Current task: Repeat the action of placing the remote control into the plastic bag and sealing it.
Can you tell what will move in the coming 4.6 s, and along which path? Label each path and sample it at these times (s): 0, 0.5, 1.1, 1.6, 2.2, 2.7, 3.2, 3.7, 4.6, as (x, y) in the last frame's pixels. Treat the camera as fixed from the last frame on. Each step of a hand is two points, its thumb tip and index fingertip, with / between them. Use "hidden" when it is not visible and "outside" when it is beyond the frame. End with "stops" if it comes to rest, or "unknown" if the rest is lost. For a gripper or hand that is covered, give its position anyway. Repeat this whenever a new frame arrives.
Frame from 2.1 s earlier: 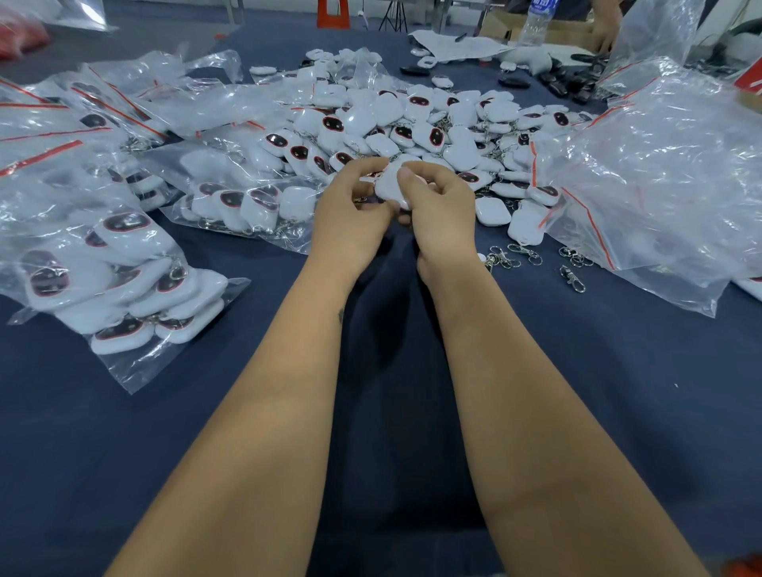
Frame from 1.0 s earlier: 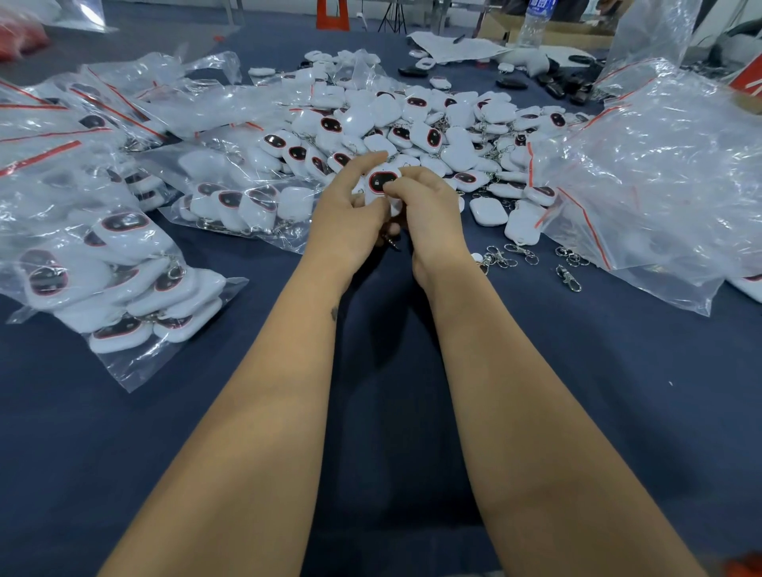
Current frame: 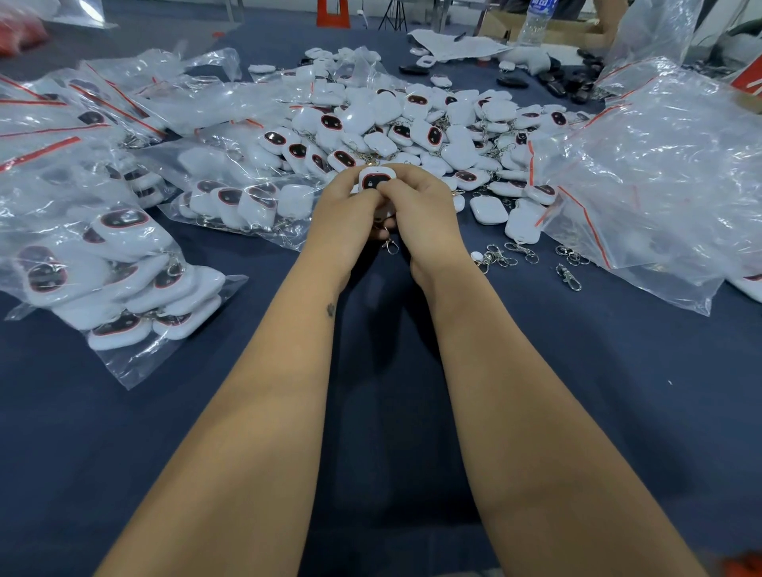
white remote control with dark red button panel: (377, 189) (380, 188) (382, 185) (396, 173) (384, 172) hidden hidden hidden hidden
white remote control with dark red button panel: hidden hidden hidden hidden hidden hidden hidden (420, 200) (398, 181)
clear zip bag of remote controls: (245, 198) (245, 198) (245, 198) (245, 199) (273, 202) (276, 202) (279, 206) (251, 202) (246, 205)
left hand: (375, 200)/(390, 176) (374, 186)/(381, 173) (376, 187)/(376, 175) (336, 208)/(320, 167) (336, 196)/(330, 164) (335, 180)/(329, 149) (360, 193)/(373, 180) (335, 191)/(345, 195) (382, 194)/(381, 171)
right hand: (380, 189)/(367, 178) (383, 188)/(372, 174) (383, 190)/(375, 179) (403, 168)/(404, 175) (388, 171)/(385, 168) (357, 186)/(351, 186) (403, 204)/(379, 194) (426, 225)/(427, 193) (390, 162)/(390, 188)

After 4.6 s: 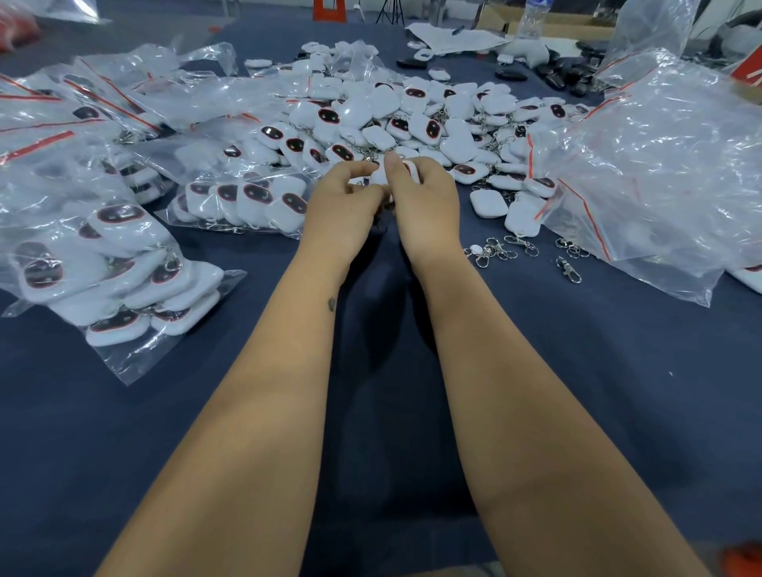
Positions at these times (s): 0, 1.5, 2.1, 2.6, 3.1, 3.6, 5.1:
white remote control with dark red button panel: (396, 175) (381, 190) (378, 179) (379, 180) (374, 184) (375, 184) (406, 157)
clear zip bag of remote controls: (244, 199) (244, 199) (244, 199) (244, 199) (244, 199) (244, 199) (262, 193)
left hand: (381, 188)/(379, 164) (378, 202)/(380, 169) (374, 190)/(378, 166) (370, 183)/(377, 167) (366, 184)/(373, 173) (367, 184)/(385, 180) (320, 201)/(323, 206)
right hand: (388, 155)/(388, 181) (386, 162)/(366, 176) (381, 179)/(389, 191) (387, 180)/(386, 190) (380, 191)/(365, 182) (379, 187)/(375, 190) (407, 148)/(407, 151)

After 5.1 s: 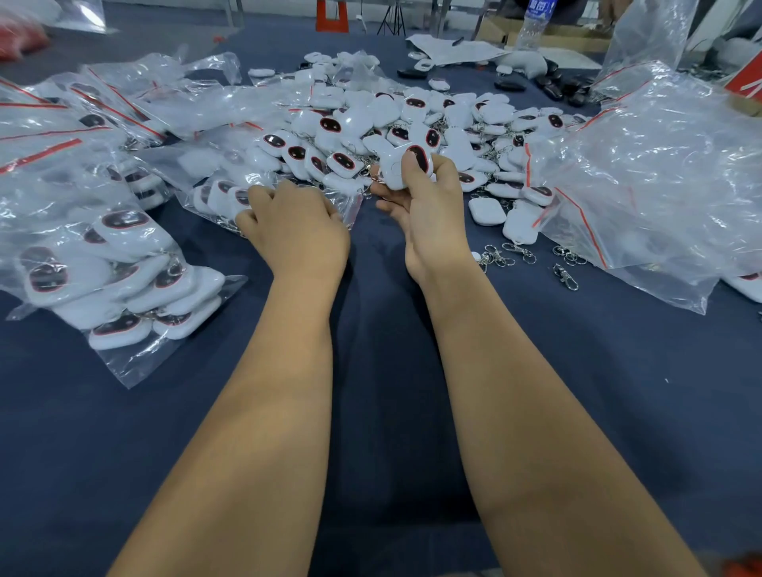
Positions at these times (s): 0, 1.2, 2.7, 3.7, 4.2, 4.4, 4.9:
white remote control with dark red button panel: hidden hidden (401, 176) (367, 191) (377, 193) stops
clear zip bag of remote controls: (264, 200) (285, 204) (257, 208) stops
left hand: (321, 208)/(324, 213) (348, 167)/(357, 162) (345, 171)/(348, 154) (359, 173)/(372, 162) (370, 197)/(381, 164) (373, 197)/(383, 164) (378, 196)/(390, 168)
right hand: (406, 157)/(407, 160) (363, 201)/(358, 186) (395, 193)/(407, 162) (358, 210)/(368, 174) (386, 194)/(369, 166) (385, 195)/(368, 166) (391, 194)/(373, 170)

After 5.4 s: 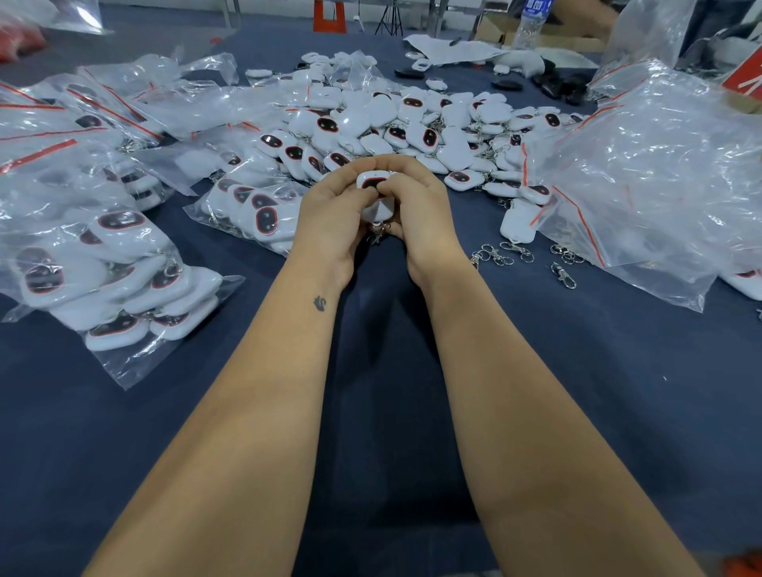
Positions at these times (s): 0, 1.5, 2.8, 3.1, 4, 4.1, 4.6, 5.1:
white remote control with dark red button panel: (376, 194) (394, 156) hidden hidden hidden hidden hidden hidden
white remote control with dark red button panel: hidden hidden (390, 198) (371, 194) (360, 170) (357, 170) (369, 178) (368, 187)
clear zip bag of remote controls: (254, 208) (272, 203) (287, 210) (247, 212) stops
left hand: (373, 199)/(384, 166) (332, 183)/(336, 158) (356, 219)/(366, 196) (306, 212)/(319, 187) (352, 171)/(359, 163) (349, 168)/(357, 161) (365, 190)/(380, 163) (365, 199)/(372, 185)
right hand: (381, 194)/(365, 171) (390, 166)/(402, 153) (394, 222)/(389, 180) (400, 187)/(389, 204) (359, 190)/(355, 192) (355, 194)/(349, 188) (366, 196)/(364, 198) (373, 184)/(374, 195)

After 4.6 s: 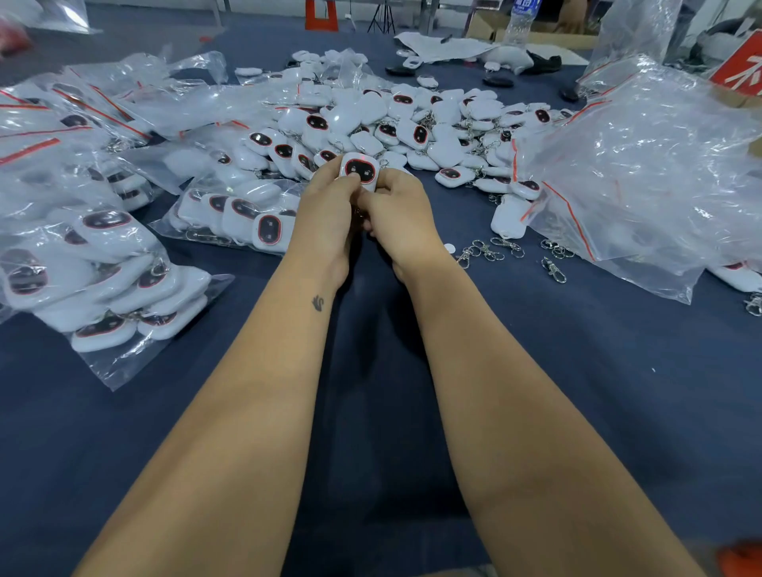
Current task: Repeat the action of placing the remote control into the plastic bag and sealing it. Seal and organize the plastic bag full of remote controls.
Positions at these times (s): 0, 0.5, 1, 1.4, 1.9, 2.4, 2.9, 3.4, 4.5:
white remote control with dark red button panel: (358, 175) (358, 184) (359, 188) (358, 184) (375, 174) (367, 167) hidden hidden hidden
clear zip bag of remote controls: (233, 214) (233, 214) (233, 214) (233, 214) (232, 211) (240, 206) (285, 205) (366, 199) (362, 237)
left hand: (354, 187)/(369, 160) (355, 197)/(361, 181) (354, 182)/(368, 176) (352, 183)/(367, 173) (319, 184)/(326, 165) (305, 170)/(313, 157) (338, 161)/(349, 139) (291, 168)/(304, 153) (301, 162)/(317, 172)
right hand: (356, 193)/(354, 195) (362, 181)/(364, 192) (364, 183)/(364, 193) (356, 199)/(351, 192) (369, 192)/(372, 186) (354, 180)/(370, 159) (354, 167)/(348, 170) (410, 153)/(409, 146) (395, 154)/(395, 171)

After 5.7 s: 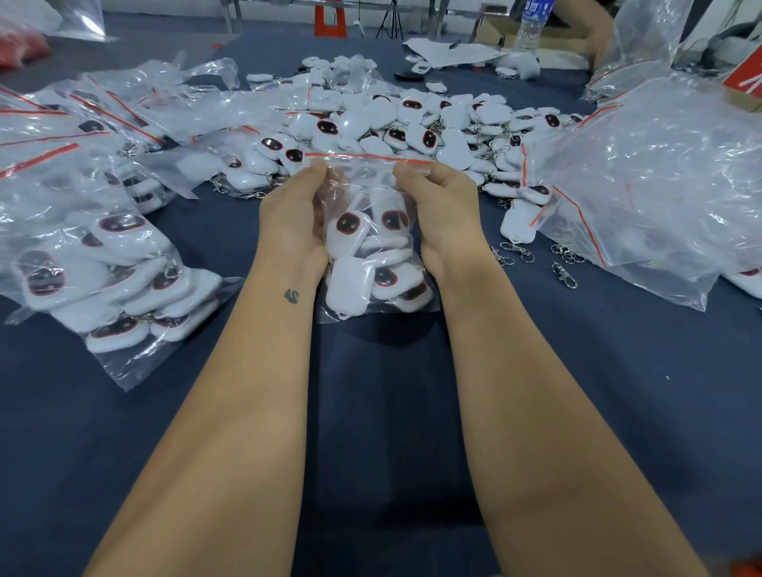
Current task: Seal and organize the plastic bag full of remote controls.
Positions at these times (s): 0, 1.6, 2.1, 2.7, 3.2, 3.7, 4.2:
clear zip bag of remote controls: (374, 240) (247, 204) (82, 201) (110, 193) stops
empty clear zip bag: (200, 162) hidden hidden (219, 134) (281, 142) (317, 193) (359, 140)
left hand: (327, 169)/(335, 179) (190, 147)/(229, 158) (103, 65)/outside (213, 160)/(185, 119) (264, 155)/(257, 115) (283, 188)/(255, 151) (345, 161)/(357, 154)
right hand: (392, 174)/(390, 181) (247, 220)/(271, 161) (172, 201)/(140, 182) (239, 133)/(238, 140) (341, 181)/(323, 166) (419, 233)/(398, 186) (351, 147)/(347, 166)

